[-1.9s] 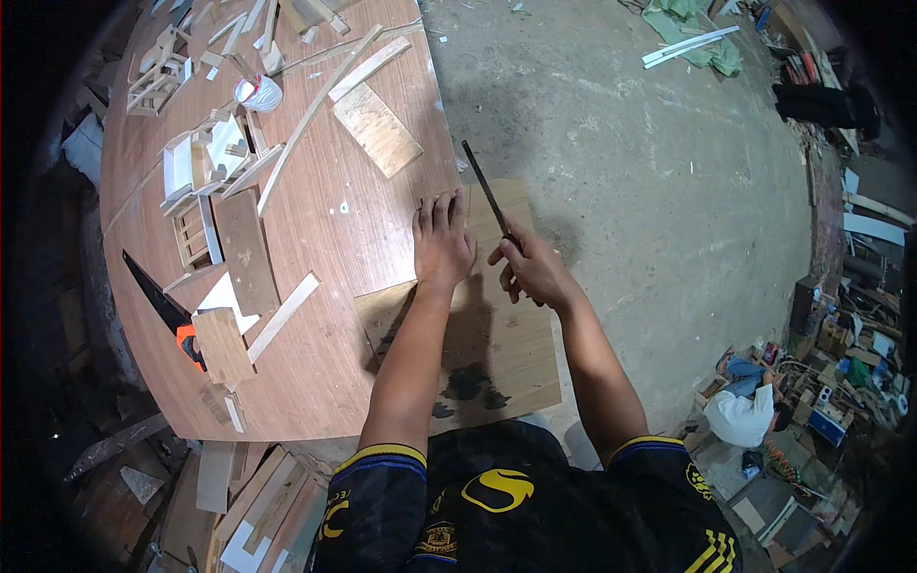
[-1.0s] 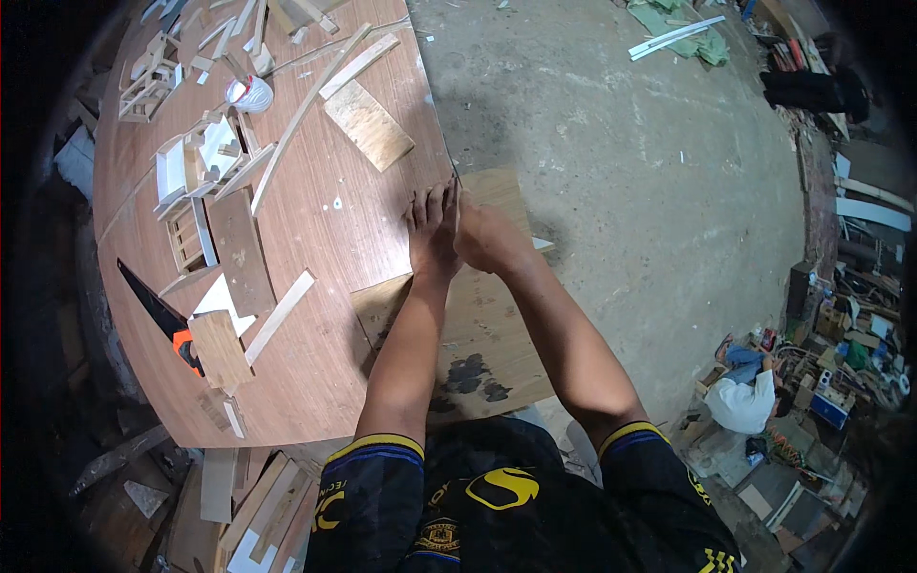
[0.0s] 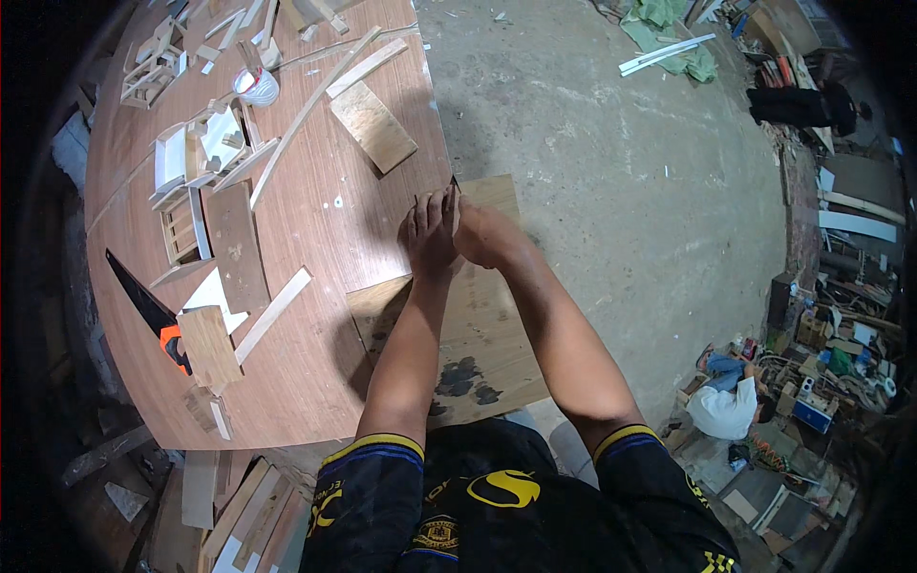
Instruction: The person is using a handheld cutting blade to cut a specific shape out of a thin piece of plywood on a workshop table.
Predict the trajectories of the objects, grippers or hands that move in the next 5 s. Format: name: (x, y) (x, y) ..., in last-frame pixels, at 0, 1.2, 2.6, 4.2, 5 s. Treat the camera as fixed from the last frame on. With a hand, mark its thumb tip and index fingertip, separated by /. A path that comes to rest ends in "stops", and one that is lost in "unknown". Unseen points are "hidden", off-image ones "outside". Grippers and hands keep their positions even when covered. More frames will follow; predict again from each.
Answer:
left hand: (454, 219)/(448, 187) (459, 218)/(453, 191) (453, 200)/(439, 187) stops

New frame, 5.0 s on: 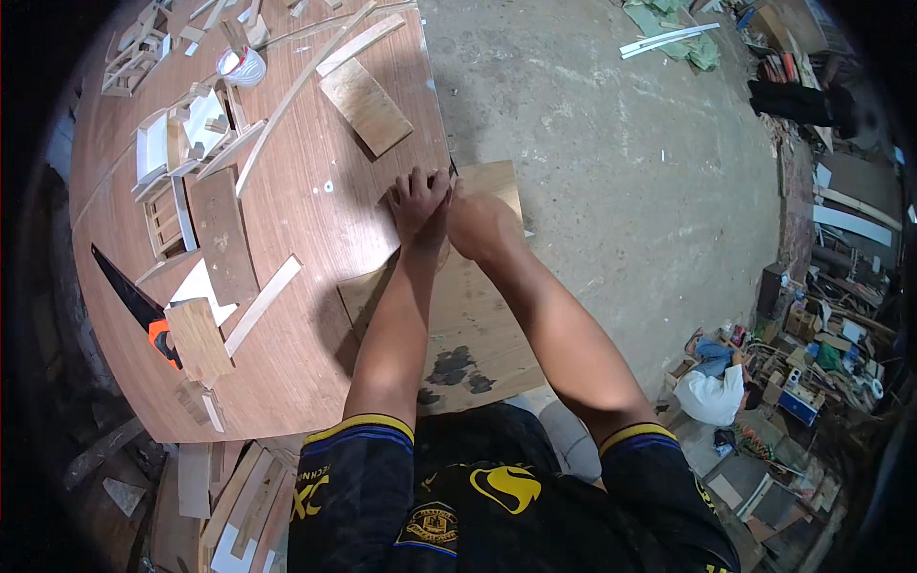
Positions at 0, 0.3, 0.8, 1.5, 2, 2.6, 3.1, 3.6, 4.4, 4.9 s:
left hand: (453, 182)/(438, 175) (448, 182)/(435, 177) (443, 172)/(429, 169) (444, 174)/(428, 142) (450, 171)/(432, 139) (457, 172)/(436, 137) (451, 170)/(432, 139) (455, 173)/(436, 141) (446, 169)/(429, 157) (452, 166)/(439, 159)

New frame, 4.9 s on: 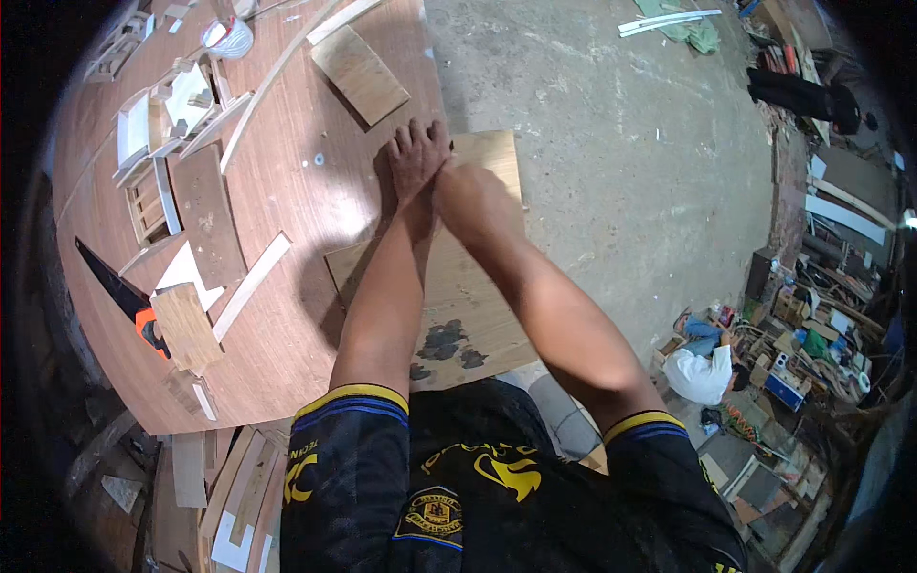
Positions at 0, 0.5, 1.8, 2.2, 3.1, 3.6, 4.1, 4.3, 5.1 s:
left hand: (445, 140)/(432, 132) (431, 142)/(422, 131) (427, 141)/(419, 136) (433, 138)/(426, 135) (434, 140)/(426, 135) (434, 142)/(426, 135) (437, 140)/(429, 134) (432, 135)/(424, 131) (488, 135)/(460, 142)
right hand: (456, 177)/(455, 178) (470, 180)/(463, 171) (464, 177)/(460, 179) (473, 183)/(473, 185) (474, 181)/(474, 186) (469, 182)/(462, 179) (468, 189)/(467, 189) (463, 184)/(460, 179) (465, 187)/(462, 182)

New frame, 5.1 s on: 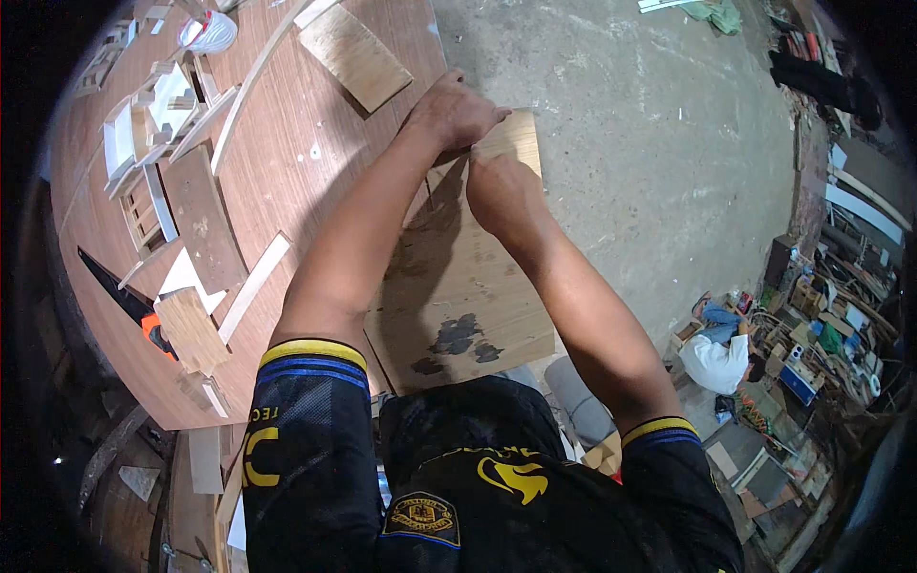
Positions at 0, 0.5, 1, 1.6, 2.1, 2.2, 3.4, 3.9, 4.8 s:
thin hand saw blade with wrapped handle: (470, 152) (480, 151) (476, 155) (482, 163) (480, 159) (487, 161) (480, 170) (483, 175) (474, 168)
right hand: (482, 175)/(479, 169) (502, 173)/(494, 168) (505, 172)/(493, 164) (509, 183)/(498, 175) (511, 187)/(497, 182) (516, 189)/(503, 182) (500, 200)/(497, 197) (508, 204)/(496, 194) (496, 199)/(488, 189)

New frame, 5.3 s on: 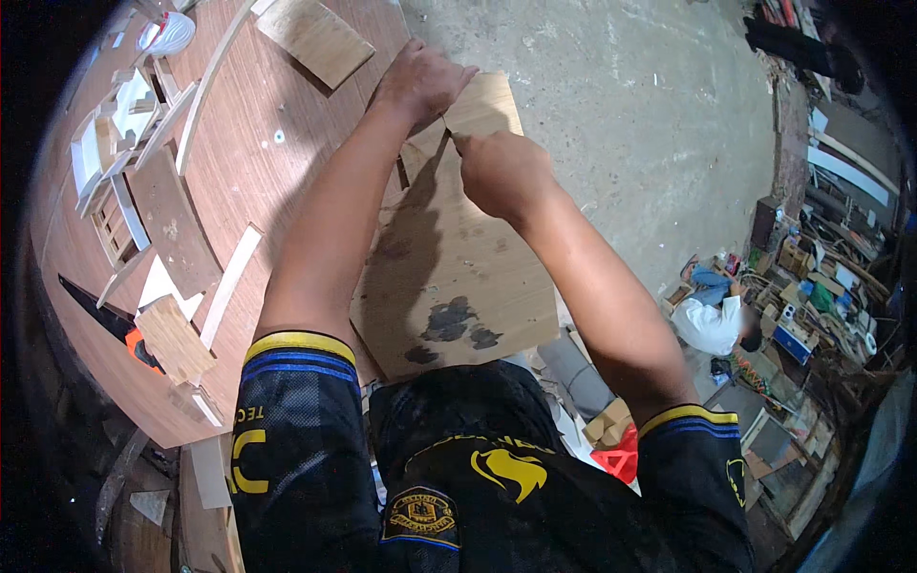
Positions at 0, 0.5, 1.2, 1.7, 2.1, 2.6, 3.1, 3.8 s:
thin hand saw blade with wrapped handle: (450, 135) (464, 142) (464, 147) (461, 149) stops
left hand: (470, 75)/(454, 78) (479, 74)/(460, 80) (489, 84)/(460, 84) (484, 84)/(454, 89) stops
right hand: (476, 158)/(467, 154) (488, 167)/(471, 150) (494, 174)/(471, 149) (494, 179)/(471, 152) (491, 176)/(465, 150) (482, 180)/(465, 154) (489, 179)/(467, 155) (479, 179)/(469, 162)

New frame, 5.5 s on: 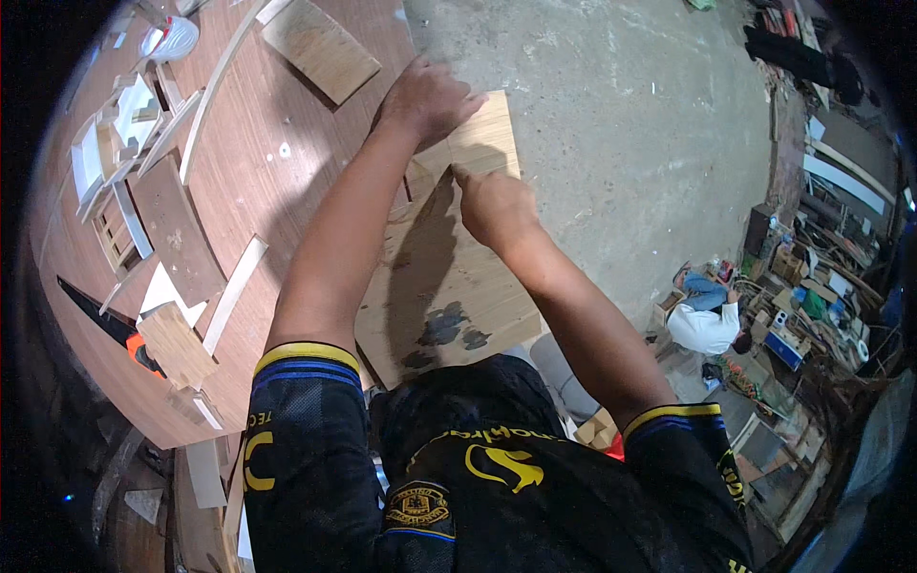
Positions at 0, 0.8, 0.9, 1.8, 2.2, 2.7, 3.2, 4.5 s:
small rectangular plywood piece: (321, 50) (321, 50) (321, 50) (413, 87) (476, 140) (465, 142) stops
left hand: (482, 99)/(455, 100) (415, 189)/(402, 162) (434, 212)/(421, 179) (433, 221)/(421, 190) (425, 222)/(417, 186) (417, 222)/(410, 186) (417, 221)/(409, 186) unknown
right hand: (475, 194)/(458, 170) (467, 205)/(453, 175) (467, 199)/(459, 170) (400, 138)/(437, 61) (469, 183)/(503, 139) (469, 198)/(477, 156) (453, 216)/(479, 163) (449, 216)/(479, 170)

